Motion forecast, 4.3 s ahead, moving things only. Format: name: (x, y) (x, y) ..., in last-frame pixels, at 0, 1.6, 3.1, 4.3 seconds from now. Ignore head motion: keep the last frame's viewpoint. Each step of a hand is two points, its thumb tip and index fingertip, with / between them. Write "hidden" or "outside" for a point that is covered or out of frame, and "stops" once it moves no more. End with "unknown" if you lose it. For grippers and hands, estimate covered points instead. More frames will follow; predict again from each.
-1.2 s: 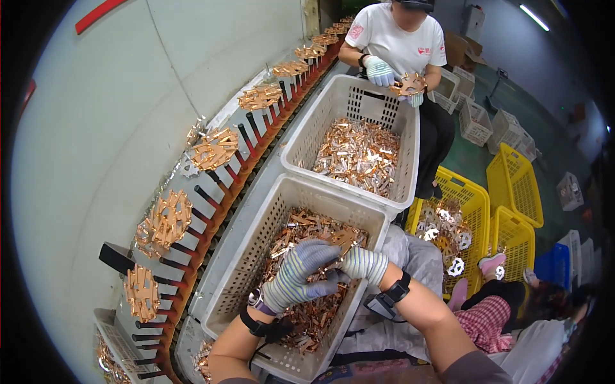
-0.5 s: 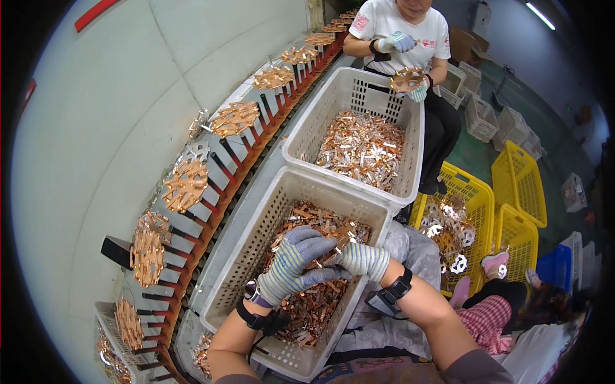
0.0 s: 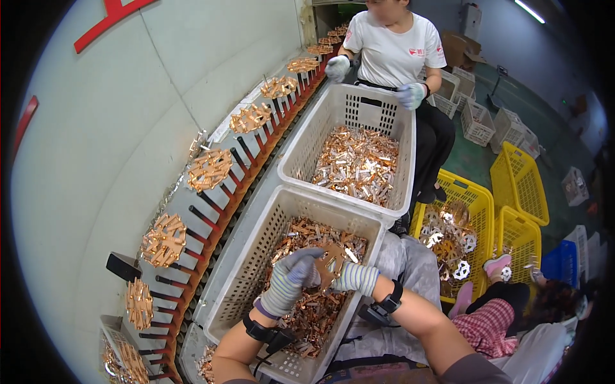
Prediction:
round metal holder disc with copper clips: (332, 264) (447, 209) hidden hidden
round metal holder disc with copper clips: hidden (336, 51) (270, 101) (339, 239)
left hand: (311, 259)/(321, 252) (336, 249)/(337, 241) (254, 103)/(240, 104) (341, 265)/(335, 237)
right hand: (327, 285)/(316, 280) (452, 207)/(436, 200) (356, 246)/(353, 233) (337, 263)/(337, 257)

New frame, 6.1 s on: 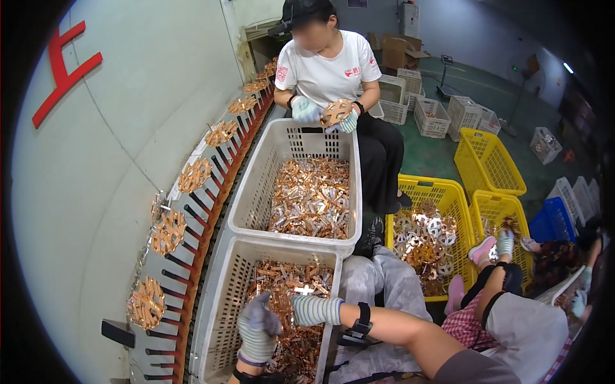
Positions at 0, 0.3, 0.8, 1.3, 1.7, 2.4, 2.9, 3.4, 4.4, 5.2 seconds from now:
round metal holder disc with copper clips: (283, 305) (281, 311) (274, 305) (277, 314) (276, 317) (284, 312) (273, 323) (282, 301) (290, 308) (438, 229)
left hand: (259, 308)/(264, 295) (287, 327)/(272, 302) (237, 317)/(237, 297) (239, 318)/(248, 308) (281, 338)/(266, 315) (283, 345)/(271, 318) (276, 339)/(265, 317) (249, 327)/(242, 303) (264, 332)/(253, 309) (211, 294)/(215, 281)
right hand: (292, 320)/(293, 316) (288, 318)/(289, 313) (287, 319)/(276, 317) (283, 325)/(274, 323) (278, 334)/(284, 332) (281, 330)/(278, 327) (274, 335)/(279, 330) (287, 327)/(278, 321) (280, 315)/(270, 304) (412, 226)/(398, 218)

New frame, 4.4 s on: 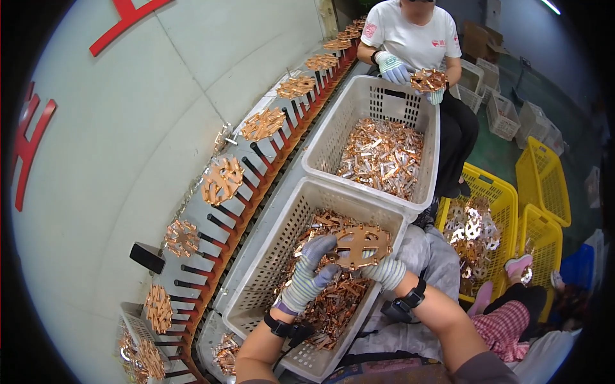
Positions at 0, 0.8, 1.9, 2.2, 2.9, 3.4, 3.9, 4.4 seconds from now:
round metal holder disc with copper clips: (362, 246) (512, 199) hidden hidden hidden hidden hidden hidden
round metal holder disc with copper clips: (321, 62) (321, 62) (285, 96) (262, 109) (372, 214) (353, 249) (337, 263) (342, 264)
left hand: (333, 265)/(328, 239) (290, 213)/(295, 201) (270, 115)/(279, 121) (249, 122)/(254, 125) (346, 243)/(327, 214) (349, 256)/(348, 239) (345, 285)/(341, 253) (350, 279)/(344, 255)
right hand: (346, 253)/(339, 240) (493, 189)/(482, 179) (368, 254)/(364, 239) (363, 255)/(360, 242) (354, 232)/(354, 231) (339, 262)/(338, 264) (343, 280)/(343, 274) (340, 277)/(342, 280)

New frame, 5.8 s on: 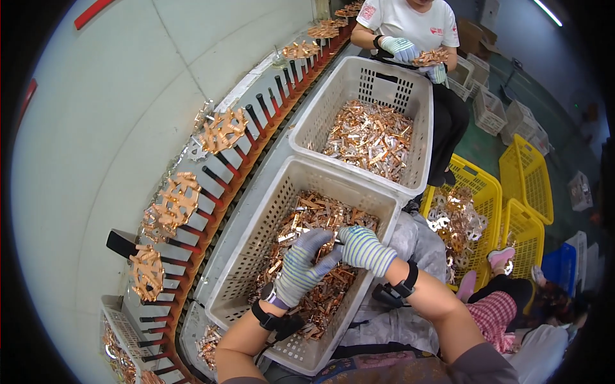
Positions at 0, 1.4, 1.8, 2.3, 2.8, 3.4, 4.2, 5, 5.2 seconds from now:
left hand: (340, 258)/(329, 232) (330, 254)/(326, 223) (278, 232)/(297, 214) (281, 228)/(300, 217) (346, 269)/(336, 230) (307, 229)/(319, 221) (331, 259)/(317, 225) (342, 276)/(339, 242) (342, 275)/(331, 234)
right hand: (337, 251)/(339, 241) (333, 254)/(332, 254) (336, 253)/(336, 253) (330, 255)/(325, 253) (334, 271)/(339, 273) (330, 264)/(327, 262) (324, 265)/(326, 265) (324, 274)/(328, 271) (323, 274)/(329, 268)

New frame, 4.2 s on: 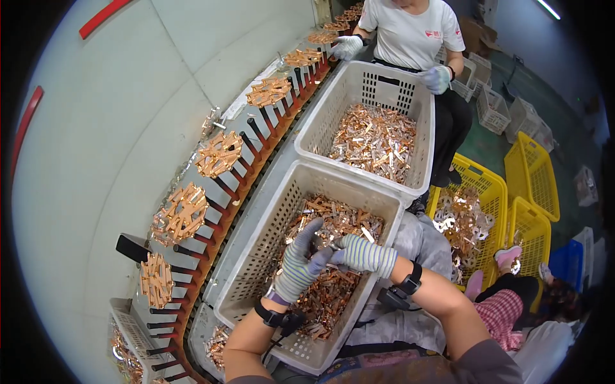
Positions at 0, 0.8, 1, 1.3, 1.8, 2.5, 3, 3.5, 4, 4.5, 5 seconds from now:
round metal holder disc with copper clips: (327, 242) (333, 249) (335, 246) (340, 247) (360, 211) hidden hidden hidden hidden hidden hidden
round metal holder disc with copper clips: hidden hidden hidden hidden (321, 40) (321, 40) (311, 48) (288, 68) (417, 167) (372, 219) (358, 227)
left hand: (331, 251)/(318, 221) (342, 268)/(338, 235) (342, 266)/(331, 228) (324, 237)/(320, 225) (298, 214)/(307, 212) (317, 137)/(326, 148) (305, 81)/(292, 59) (273, 96)/(270, 80) (374, 188)/(369, 189) (361, 231)/(350, 198) (328, 210)/(330, 201)
right hand: (327, 260)/(329, 261) (326, 268)/(331, 266) (326, 269)/(332, 264) (340, 261)/(331, 253) (357, 224)/(352, 231) (461, 184)/(439, 174) (400, 206)/(396, 195) (397, 208)/(392, 196) (388, 218)/(394, 186) (357, 247)/(355, 239) (349, 244)/(350, 238)

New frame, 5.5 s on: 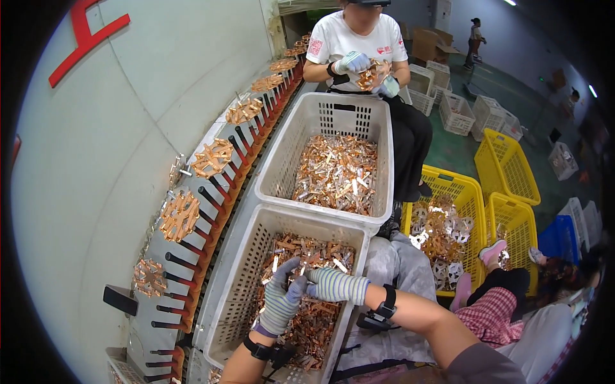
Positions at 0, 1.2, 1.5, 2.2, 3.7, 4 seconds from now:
round metal holder disc with copper clips: (302, 274) (306, 294) (307, 293) (297, 288) (287, 297) (301, 276)
left hand: (304, 279)/(295, 260) (315, 308)/(303, 278) (313, 304)/(296, 278) (233, 283)/(244, 270) (287, 307)/(283, 288) (225, 286)/(231, 270)
right hand: (306, 288)/(305, 281) (305, 302)/(312, 294) (306, 304)/(312, 304) (301, 297)/(307, 297) (292, 314)/(291, 312) (299, 289)/(291, 282)

